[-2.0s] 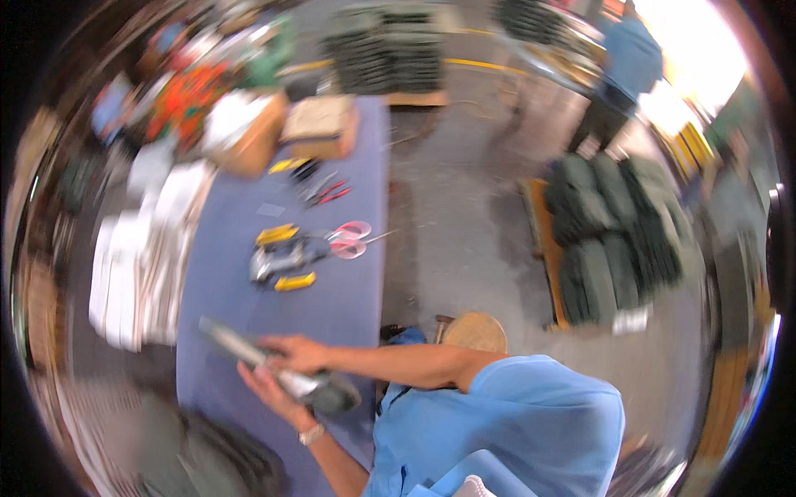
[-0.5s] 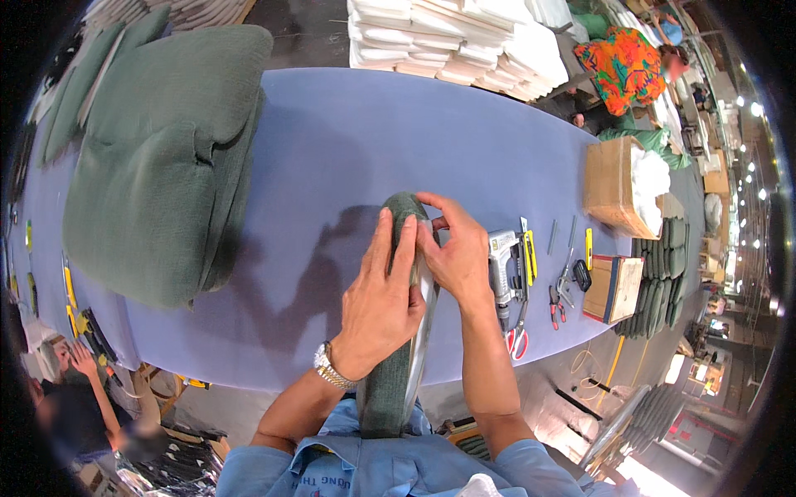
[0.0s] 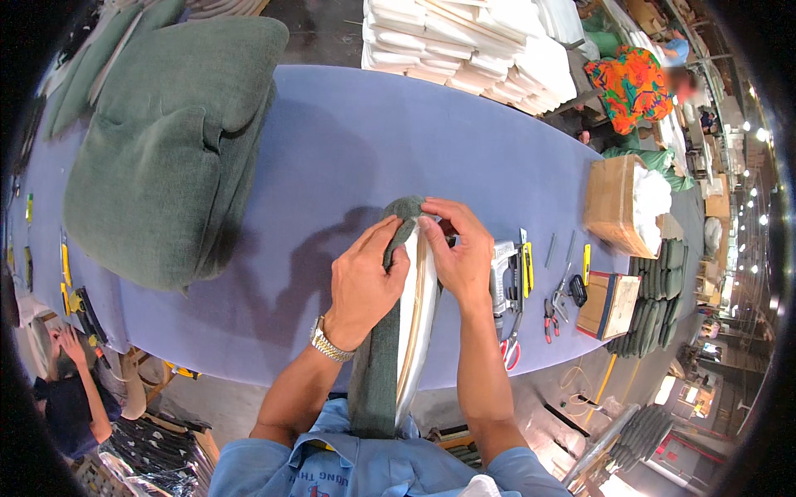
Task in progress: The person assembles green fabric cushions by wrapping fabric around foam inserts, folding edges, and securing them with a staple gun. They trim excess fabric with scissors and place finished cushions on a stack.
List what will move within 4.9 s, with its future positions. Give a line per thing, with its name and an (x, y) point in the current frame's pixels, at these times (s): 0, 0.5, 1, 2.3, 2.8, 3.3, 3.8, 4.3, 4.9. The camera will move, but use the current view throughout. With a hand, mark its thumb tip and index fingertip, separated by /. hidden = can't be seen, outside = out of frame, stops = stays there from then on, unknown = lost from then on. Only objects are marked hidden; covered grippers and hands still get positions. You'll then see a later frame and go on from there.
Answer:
green fabric-covered foam cushion: (396, 323) (404, 324) (408, 297) (398, 303) (397, 300) (413, 310) (433, 305) (455, 299) (450, 297)
silver pneumatic staple gun: (504, 273) (504, 273) (504, 273) (504, 273) (504, 273) (504, 273) (504, 273) (491, 267) (535, 276)
left hand: (398, 250)/(397, 217) (417, 252)/(425, 227) (429, 280)/(436, 256) (399, 230)/(395, 209) (362, 244)/(385, 260) (401, 273)/(406, 286) (456, 241)/(456, 204) (469, 255)/(469, 212) (468, 263)/(471, 213)
right hand: (425, 217)/(429, 209) (450, 215)/(439, 222) (466, 230)/(446, 237) (432, 209)/(413, 222) (421, 236)/(404, 248) (442, 257)/(425, 268) (485, 262)/(462, 267) (499, 282)/(512, 267) (523, 286)/(533, 249)

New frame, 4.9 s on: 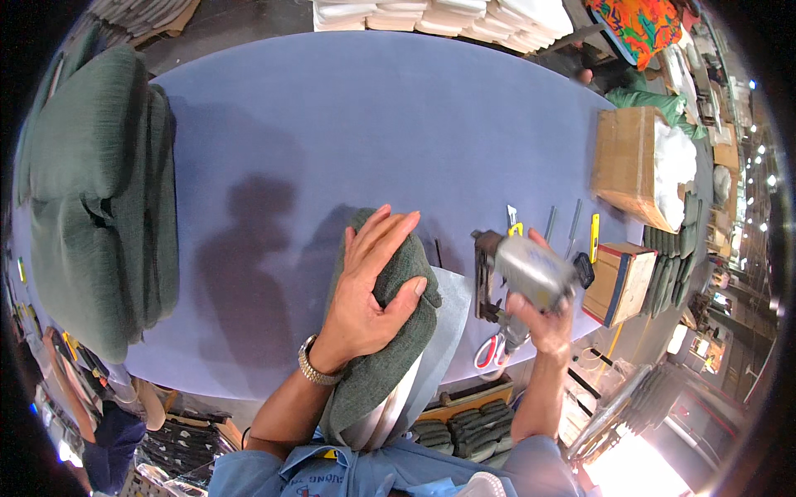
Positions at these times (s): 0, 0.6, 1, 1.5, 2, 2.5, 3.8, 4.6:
green fabric-covered foam cushion: (388, 342) (373, 341) (370, 336) (369, 327) (364, 345) (377, 303) (396, 375) outside
silver pneumatic staple gun: (525, 273) (486, 323) (488, 327) (490, 335) (465, 298) (450, 261) (528, 315) (434, 282)
left hand: (416, 287)/(414, 218) (411, 297)/(415, 216) (409, 297)/(414, 213) (408, 302)/(412, 214) (407, 225)/(426, 210) (412, 168)/(408, 203) (444, 93)/(402, 206) outside
right hand: (503, 299)/(519, 245) (486, 344)/(456, 283) (490, 332)/(445, 281) (484, 334)/(439, 281) (464, 350)/(429, 251) (448, 306)/(416, 223) (504, 363)/(528, 299) (435, 285)/(446, 262)

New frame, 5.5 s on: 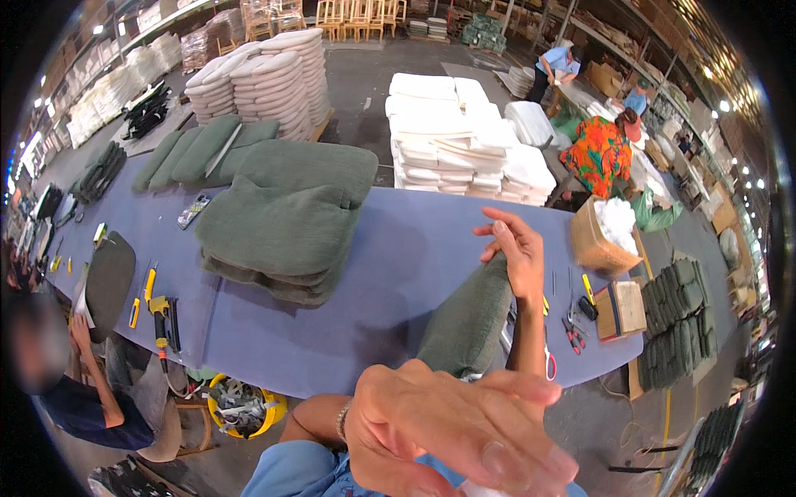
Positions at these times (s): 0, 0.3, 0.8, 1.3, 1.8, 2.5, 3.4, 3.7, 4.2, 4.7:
green fabric-covered foam cushion: (470, 323) (468, 311) (475, 314) (466, 319) (477, 310) (501, 281) (489, 286) (486, 289) (482, 290) (435, 357)
silver pneumatic staple gun: (507, 333) (507, 333) (507, 333) (507, 333) (507, 333) (507, 333) (507, 333) (507, 333) (571, 297) (549, 314)
yellow-handled screwdriver: (538, 307) (538, 307) (538, 307) (538, 307) (538, 307) hidden (526, 299) (548, 292) stops
left hand: outside/(522, 480) (362, 437)/(393, 465) (398, 414)/(438, 390) outside/(536, 405) (633, 441)/(627, 423) (621, 326)/(633, 296) (489, 260)/(485, 221) (481, 264)/(474, 228) (474, 262)/(464, 225) (416, 377)/(375, 331)
right hand: (495, 223)/(484, 212) (499, 221)/(487, 211) (511, 228)/(498, 219) (491, 227)/(478, 216) (488, 245)/(474, 236) (517, 247)/(506, 233) (506, 307)/(507, 297) (518, 303)/(527, 291) (492, 356)/(503, 334) (476, 297)/(479, 288)

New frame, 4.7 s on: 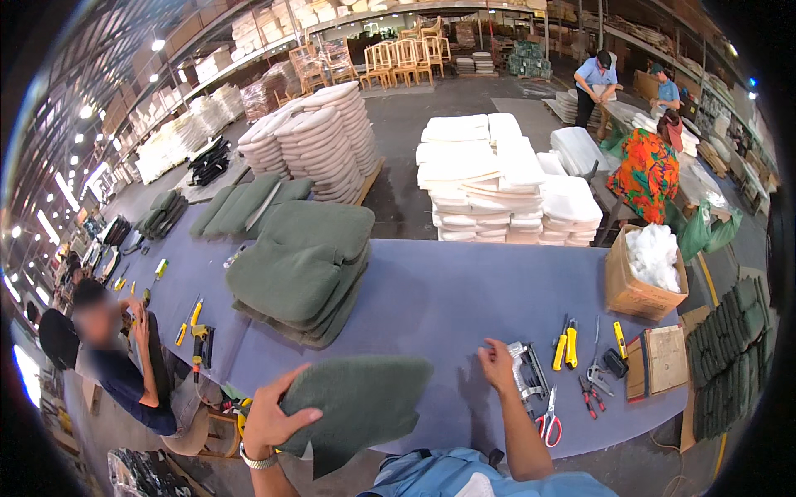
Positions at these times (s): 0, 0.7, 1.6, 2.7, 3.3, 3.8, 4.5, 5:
green fabric-covered foam cushion: (354, 404) (387, 397) (441, 373) (445, 397) (494, 389) (461, 381) (435, 379) (434, 375)
left hand: (323, 414)/(305, 370) (300, 430)/(313, 425) (441, 386)/(413, 341) (428, 425)/(432, 407) (462, 413)/(466, 393) (432, 383)/(444, 361) (401, 396)/(414, 366) (416, 389)/(423, 354)
right hand: (480, 351)/(486, 341) (455, 334)/(443, 312) (470, 336)/(450, 315) (479, 419)/(470, 379) (555, 371)/(541, 346) (487, 357)/(478, 329) (459, 368)/(462, 331) (424, 371)/(450, 312)

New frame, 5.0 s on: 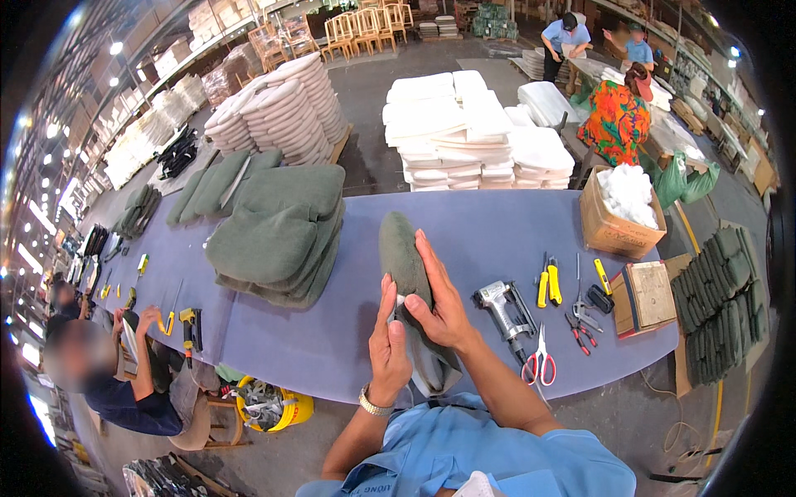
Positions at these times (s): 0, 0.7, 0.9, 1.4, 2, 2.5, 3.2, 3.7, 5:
green fabric-covered foam cushion: (413, 304) (416, 294) (421, 295) (418, 303) (408, 316) (454, 309) (448, 312) (444, 323) (428, 306)
left hand: (397, 320)/(400, 285) (397, 311)/(401, 279) (397, 303)/(403, 272) (399, 305)/(396, 275) (392, 207)/(412, 231) (456, 234)/(434, 240) (432, 254)/(430, 253) (424, 256)/(414, 278) (415, 339)/(403, 316)
right hand: (403, 302)/(420, 239) (432, 295)/(440, 255) (441, 278)/(444, 272) (439, 281)/(446, 286) (430, 320)/(437, 323) (470, 267)/(486, 238) (489, 257)/(487, 251) (479, 285)/(484, 274) (459, 281)/(459, 279)

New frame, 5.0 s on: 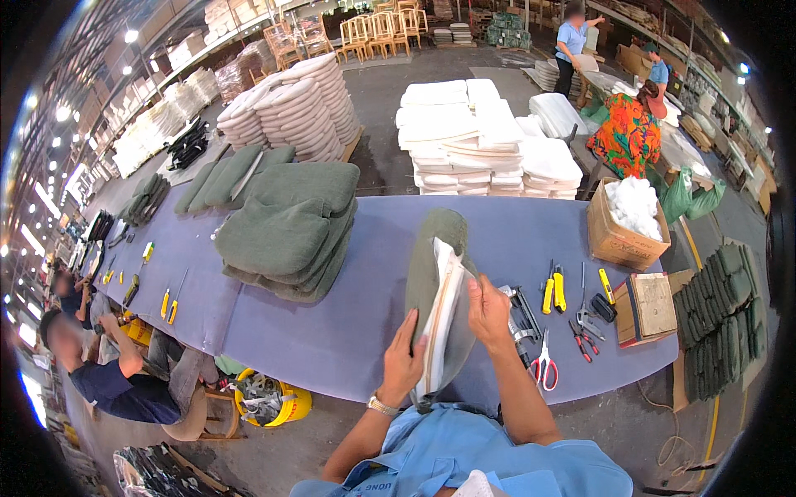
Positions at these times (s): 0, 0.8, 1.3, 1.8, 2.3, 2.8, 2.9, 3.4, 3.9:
green fabric-covered foam cushion: (439, 304) (440, 309) (445, 304) (440, 291) (440, 298) (450, 304) (458, 301) (450, 285) (432, 279)
left hand: (424, 336)/(414, 313) (423, 326)/(417, 339) (429, 309)/(421, 321) (445, 255)/(440, 234) (448, 240)/(452, 229) (452, 237)/(458, 235) (457, 240)/(464, 239) (450, 253)/(456, 253) (431, 245)/(440, 251)
right hand: (471, 280)/(471, 279) (469, 256)/(467, 266) (473, 260)/(469, 277) (456, 252)/(462, 264) (462, 238)/(454, 251) (460, 232)/(459, 247) (459, 234)/(462, 251) (446, 266)/(457, 274) (436, 267)/(444, 277)

